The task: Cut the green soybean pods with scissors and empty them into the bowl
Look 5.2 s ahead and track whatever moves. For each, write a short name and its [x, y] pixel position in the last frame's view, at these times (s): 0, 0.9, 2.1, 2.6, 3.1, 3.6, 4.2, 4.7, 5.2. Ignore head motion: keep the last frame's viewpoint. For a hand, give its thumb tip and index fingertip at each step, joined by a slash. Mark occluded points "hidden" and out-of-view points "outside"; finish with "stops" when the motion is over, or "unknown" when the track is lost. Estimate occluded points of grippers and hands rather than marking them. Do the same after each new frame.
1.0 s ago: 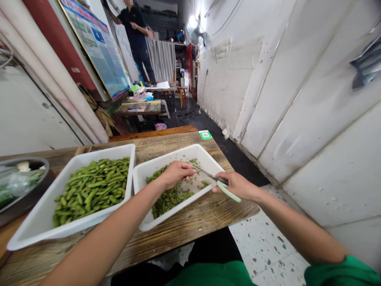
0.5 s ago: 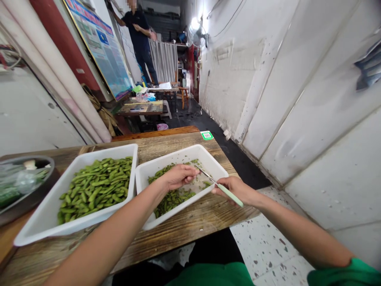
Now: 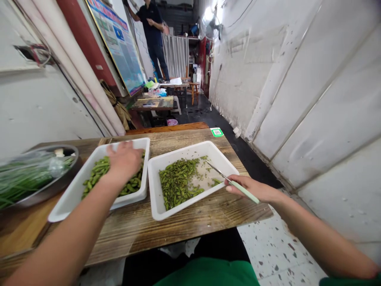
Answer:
green soybean pod: hidden [193, 167] [205, 165] [206, 166] [200, 161] [205, 166] [123, 161] hidden hidden
green soybean pod: hidden hidden hidden hidden hidden hidden hidden [195, 165] [205, 160]
left hand: [143, 158]/[144, 155] [193, 169]/[194, 170] [210, 168]/[206, 171] [210, 169]/[208, 169] [203, 160]/[197, 162] [207, 164]/[204, 165] [124, 164]/[123, 165] [193, 169]/[197, 170] [205, 163]/[206, 163]
right hand: [226, 190]/[227, 189] [225, 194]/[225, 190] [222, 188]/[229, 191] [220, 187]/[232, 191] [224, 186]/[229, 194] [219, 187]/[225, 192] [230, 187]/[227, 189] [227, 186]/[227, 190] [227, 184]/[227, 184]

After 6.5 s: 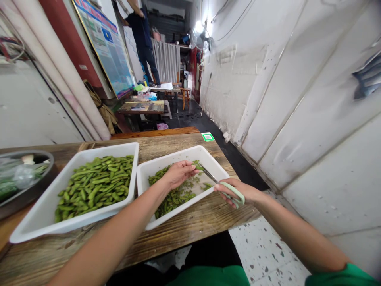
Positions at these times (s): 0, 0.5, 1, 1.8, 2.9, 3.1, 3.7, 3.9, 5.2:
green soybean pod: hidden hidden hidden [184, 177] [197, 171] [196, 170] stops
left hand: [197, 167]/[193, 167] [196, 170]/[193, 171] [164, 165]/[165, 162] [184, 182]/[186, 176] [201, 174]/[198, 174] [200, 171]/[197, 173] [201, 172]/[198, 175] [201, 172]/[199, 175] [201, 170]/[198, 170]
right hand: [215, 187]/[219, 194] [216, 186]/[223, 190] [217, 189]/[223, 192] [214, 191]/[217, 193] [217, 196]/[219, 194] [218, 196]/[221, 195] [218, 198]/[220, 196] [218, 198]/[219, 195] [215, 193]/[223, 197]

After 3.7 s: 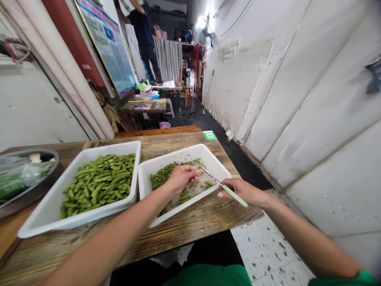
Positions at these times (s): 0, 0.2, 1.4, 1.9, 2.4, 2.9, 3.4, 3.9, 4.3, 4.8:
green soybean pod: [198, 169] [198, 169] [197, 166] [192, 163] hidden hidden hidden hidden hidden hidden
green soybean pod: hidden hidden hidden hidden [181, 176] [192, 169] [199, 170] [197, 166] [199, 167] hidden
left hand: [202, 171]/[199, 174] [202, 171]/[200, 174] [202, 169]/[199, 169] [195, 166]/[192, 165] [178, 180]/[178, 182] [194, 174]/[194, 171] [203, 173]/[201, 174] [199, 169]/[197, 168] [200, 168]/[199, 168] [165, 162]/[164, 159]
right hand: [219, 198]/[221, 195] [219, 198]/[220, 194] [215, 192]/[224, 196] [213, 192]/[220, 194] [220, 188]/[219, 189] [218, 193]/[220, 193] [216, 195]/[221, 195] [219, 193]/[223, 194] [216, 190]/[225, 196] [220, 193]/[225, 197]

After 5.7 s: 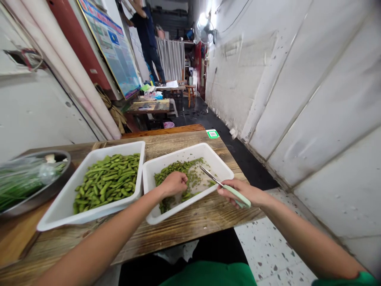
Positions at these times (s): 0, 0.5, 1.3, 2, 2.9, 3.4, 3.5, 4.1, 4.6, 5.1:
green soybean pod: [184, 180] [197, 172] [197, 169] [198, 170] hidden hidden hidden hidden hidden hidden
green soybean pod: hidden hidden hidden hidden [186, 171] [194, 169] [197, 170] stops
left hand: [186, 189]/[186, 187] [203, 177]/[200, 175] [202, 172]/[198, 171] [206, 174]/[203, 177] [188, 176]/[188, 178] [198, 170]/[196, 174] [199, 168]/[197, 173] [202, 174]/[200, 173] [205, 174]/[200, 172] [200, 171]/[197, 169]

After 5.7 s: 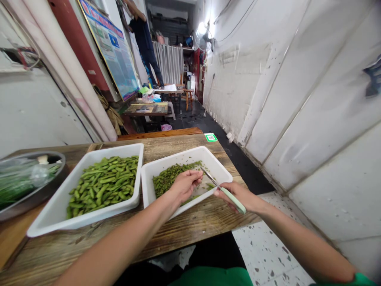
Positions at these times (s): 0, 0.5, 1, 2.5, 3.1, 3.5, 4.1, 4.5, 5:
scissors with pale green handles: [222, 189] [225, 189] [225, 188] [228, 186] [234, 186] [228, 187] [224, 193] [227, 185] [227, 186]
green soybean pod: [200, 172] [118, 163] hidden hidden hidden hidden hidden hidden hidden
left hand: [203, 173]/[200, 174] [126, 166]/[125, 163] [192, 195]/[194, 186] unknown
right hand: [214, 196]/[220, 198] [220, 198]/[222, 198] [220, 195]/[221, 196] [222, 193]/[223, 193] [228, 189]/[231, 195] [219, 190]/[226, 194] [220, 201]/[226, 202] [222, 194]/[224, 194] [220, 195]/[226, 196]

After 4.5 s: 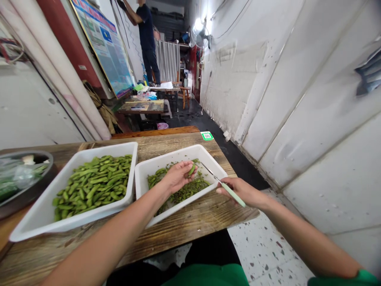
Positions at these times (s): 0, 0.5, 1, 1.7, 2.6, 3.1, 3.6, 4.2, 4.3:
green soybean pod: hidden hidden hidden [198, 171] [198, 172] [181, 167] hidden hidden hidden
left hand: [194, 166]/[193, 165] [198, 173]/[198, 168] [194, 170]/[193, 168] [199, 176]/[199, 177] [198, 172]/[197, 172] [189, 163]/[189, 163] [191, 175]/[192, 173] [195, 169]/[193, 169] [197, 170]/[194, 169]

